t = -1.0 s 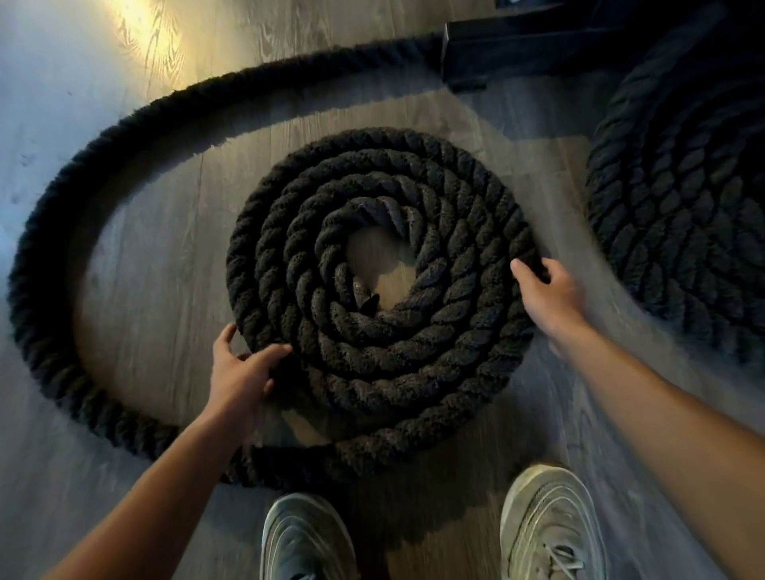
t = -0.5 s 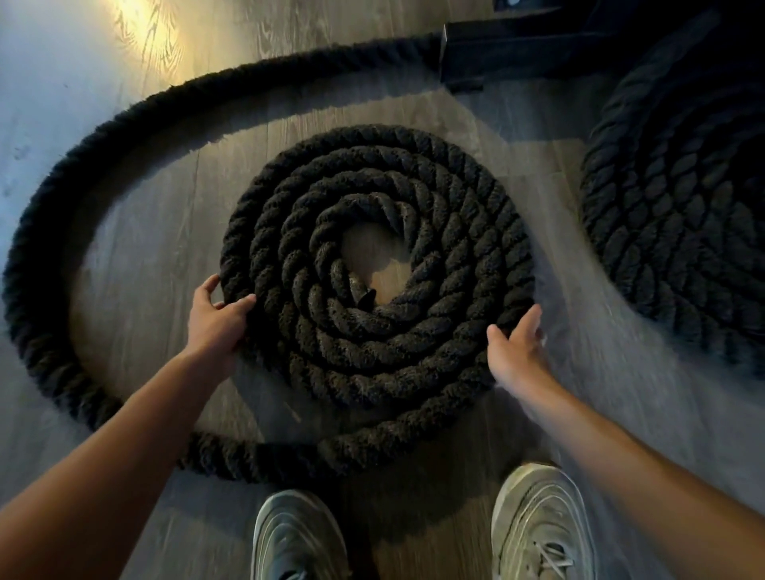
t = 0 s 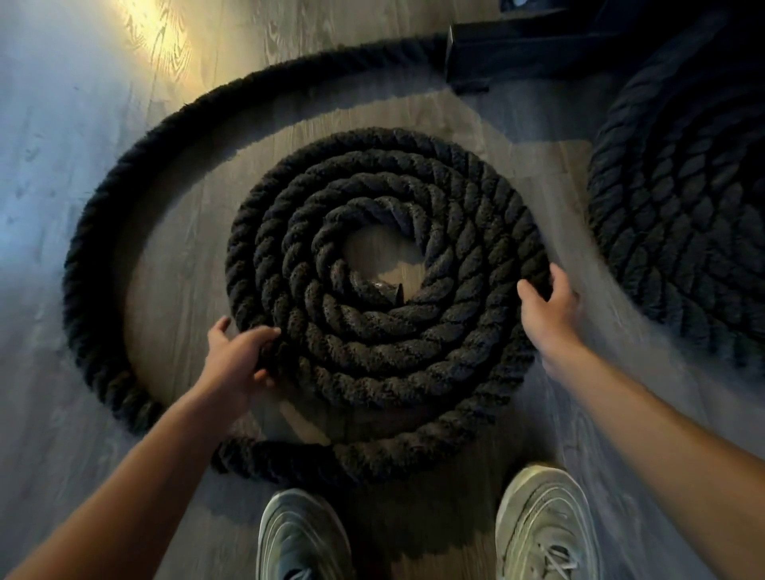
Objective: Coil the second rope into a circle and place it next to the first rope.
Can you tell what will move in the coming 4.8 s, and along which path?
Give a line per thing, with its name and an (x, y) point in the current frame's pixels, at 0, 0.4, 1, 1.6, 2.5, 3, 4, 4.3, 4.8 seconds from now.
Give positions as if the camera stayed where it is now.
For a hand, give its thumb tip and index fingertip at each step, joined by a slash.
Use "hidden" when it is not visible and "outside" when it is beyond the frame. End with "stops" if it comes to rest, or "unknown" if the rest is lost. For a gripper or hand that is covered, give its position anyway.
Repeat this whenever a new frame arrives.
thick black battle rope: (368, 323) (369, 323) (368, 326) (366, 304) (368, 306) (371, 307) (391, 306) (398, 296) (414, 287)
left hand: (277, 330)/(233, 315) (254, 292)/(224, 277) (250, 305)/(209, 295) (266, 332)/(215, 309) (275, 354)/(235, 328) (249, 314)/(243, 277) (269, 297)/(257, 278) (276, 296)/(277, 288) (405, 271)/(435, 249)
right hand: (524, 275)/(551, 265) (524, 324)/(552, 298) (516, 313)/(553, 290) (520, 291)/(553, 257) (528, 287)/(567, 268) (507, 355)/(555, 328) (535, 343)/(576, 316) (558, 302)/(590, 275) (570, 288)/(608, 269)

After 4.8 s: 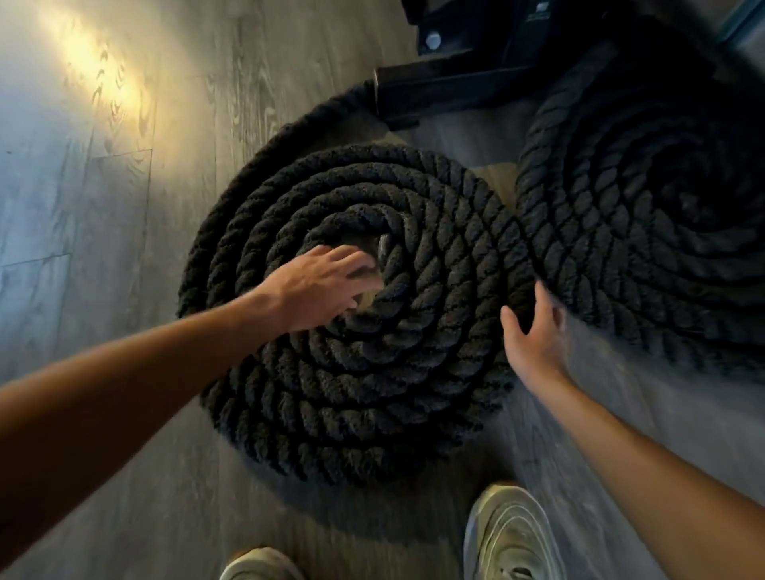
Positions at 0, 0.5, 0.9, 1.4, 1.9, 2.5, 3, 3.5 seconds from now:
thick black battle rope: (361, 321) (366, 321) (365, 320) (372, 310) (372, 304) (367, 300) (367, 298) (370, 293)
left hand: (350, 305)/(377, 281) (383, 286)/(409, 261) (380, 273)/(358, 248) (387, 262)/(350, 248) (392, 353)/(372, 298) (327, 299)/(314, 273) (223, 320)/(210, 287) (237, 331)/(216, 301)
right hand: (508, 305)/(542, 283) (508, 317)/(542, 294) (494, 356)/(540, 333) (507, 332)/(541, 300) (448, 335)/(488, 279) (491, 310)/(520, 276) (515, 320)/(539, 302) (517, 311)/(544, 296)

